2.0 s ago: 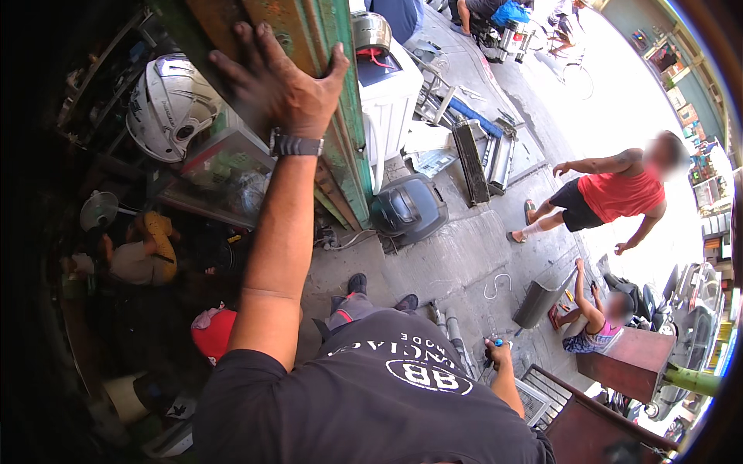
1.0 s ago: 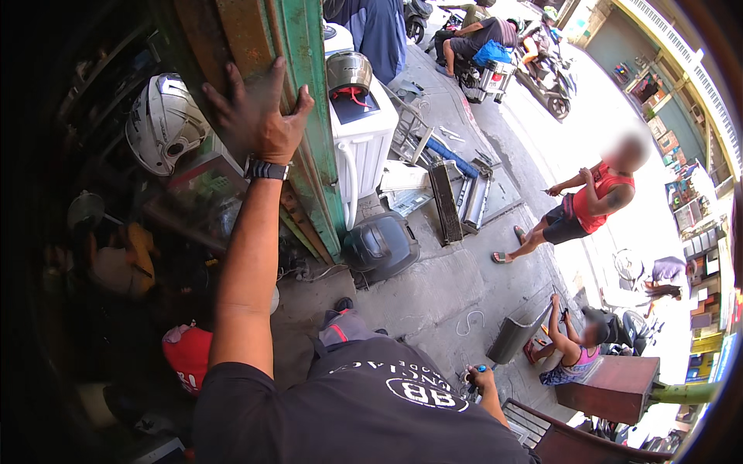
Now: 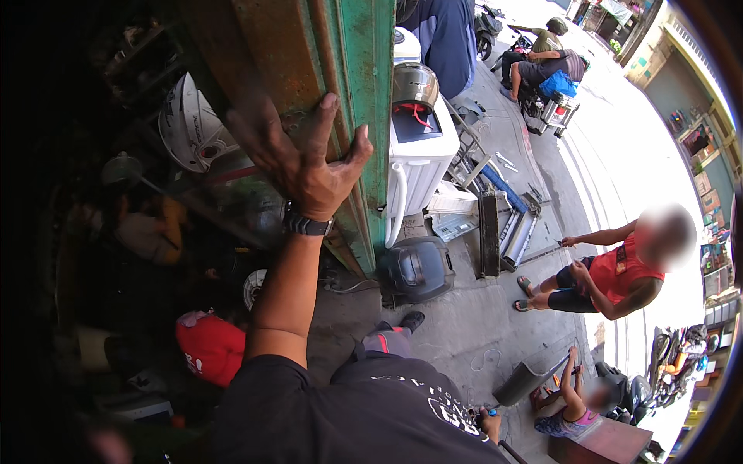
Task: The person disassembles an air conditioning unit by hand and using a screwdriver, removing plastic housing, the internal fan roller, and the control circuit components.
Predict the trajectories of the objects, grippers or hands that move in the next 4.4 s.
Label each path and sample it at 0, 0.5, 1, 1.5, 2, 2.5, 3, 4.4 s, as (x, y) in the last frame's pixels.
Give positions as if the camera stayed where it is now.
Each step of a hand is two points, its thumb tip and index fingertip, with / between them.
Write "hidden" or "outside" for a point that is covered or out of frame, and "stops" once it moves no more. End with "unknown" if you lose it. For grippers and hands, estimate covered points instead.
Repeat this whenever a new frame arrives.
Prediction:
long screwdriver with blue and black handle: (490, 413) (519, 364) (525, 370) (526, 368) (537, 375) (557, 362) (585, 319) (608, 289)
left hand: (361, 130)/(333, 96) (344, 131)/(299, 98) (341, 132)/(285, 97) (320, 128)/(259, 108) (298, 122)/(211, 129) (252, 130)/(194, 167) (321, 198)/(291, 209) (514, 237)/(509, 236)
right hand: (481, 406)/(480, 410) (507, 361)/(513, 362) (513, 369)/(518, 369) (516, 367)/(520, 368) (529, 372)/(532, 373) (550, 358)/(551, 360) (578, 317)/(581, 318) (603, 287)/(604, 289)

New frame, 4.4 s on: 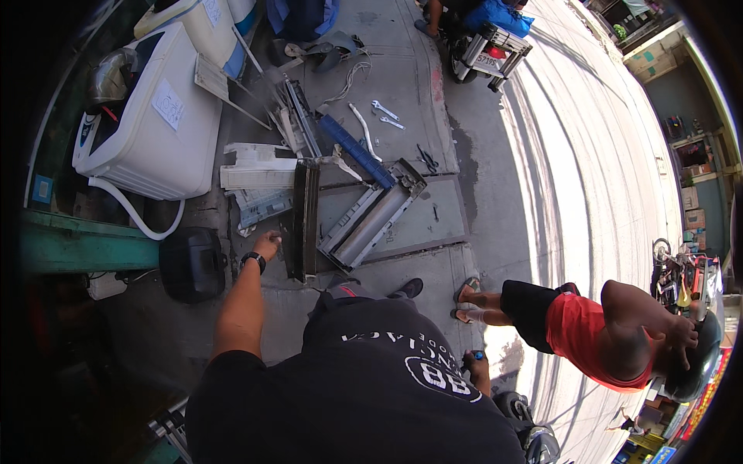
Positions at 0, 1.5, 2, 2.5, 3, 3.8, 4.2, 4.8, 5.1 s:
long screwdriver with blue and black handle: (476, 356) (500, 150) (457, 155) (433, 155) (427, 155) (396, 132) stops
black-handled scissors: (426, 159) (426, 159) (426, 159) (426, 159) (432, 165) (401, 141) stops
green-handled pliers: hidden (428, 161) (428, 161) (428, 161) (429, 161) (403, 135) stops
left hand: (279, 241)/(278, 237) (374, 244)/(370, 245) (441, 195)/(438, 197) (453, 181)/(453, 183) (442, 183)/(443, 183) (437, 178)/(440, 180) (435, 177)/(439, 179) (433, 178)/(437, 179) (425, 181)/(427, 181)
right hand: (466, 351)/(469, 352) (503, 142)/(505, 142) (461, 157)/(460, 158) (431, 168)/(434, 149) (429, 165)/(430, 156) (402, 138)/(402, 130) (375, 149)/(375, 142) (374, 145)/(375, 142) (390, 151)/(389, 150)

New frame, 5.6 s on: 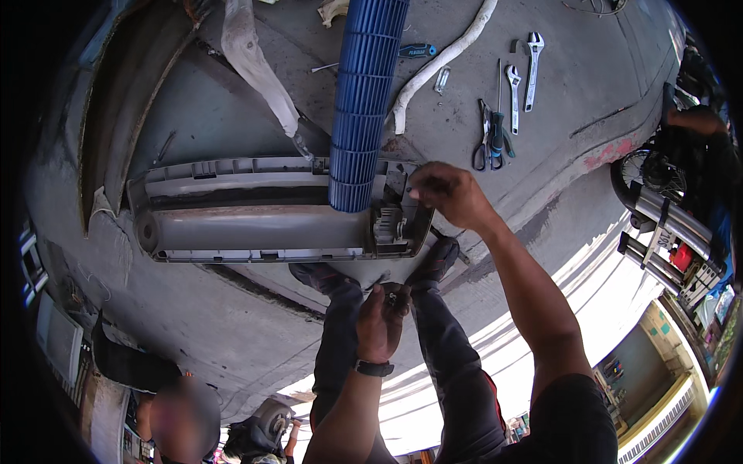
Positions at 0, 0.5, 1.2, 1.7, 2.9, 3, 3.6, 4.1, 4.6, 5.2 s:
left hand: (377, 289)/(397, 286) (386, 294)/(400, 288) (378, 288)/(399, 281) (483, 341)/(473, 346) (471, 334)/(461, 340) (470, 333)/(461, 337) (470, 329)/(464, 333) (457, 316)/(462, 310) (454, 309)/(458, 306) (456, 311)/(462, 301)
right hand: (423, 193)/(424, 179) (442, 95)/(449, 95) (419, 310)/(415, 301) (474, 303)/(464, 310) (459, 182)/(457, 185) (460, 175)/(455, 179) (426, 184)/(430, 166) (426, 179)/(435, 158) (405, 169)/(421, 142) (387, 190)/(390, 177)

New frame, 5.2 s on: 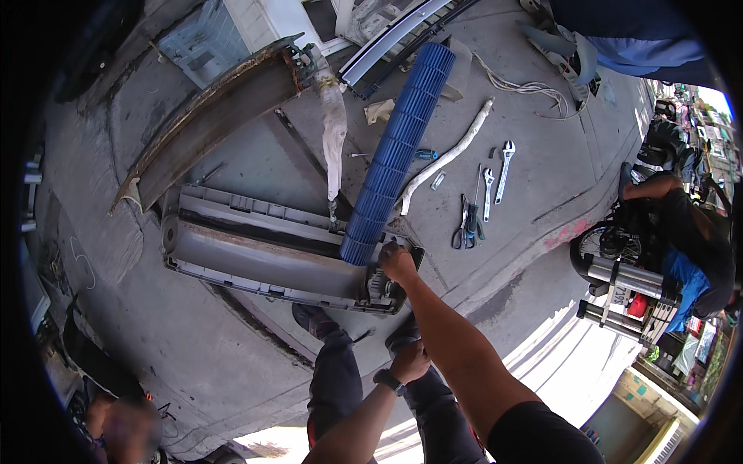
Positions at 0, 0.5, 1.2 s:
right hand: (379, 257)/(381, 248) (404, 277)/(402, 273) (400, 290)/(396, 283)

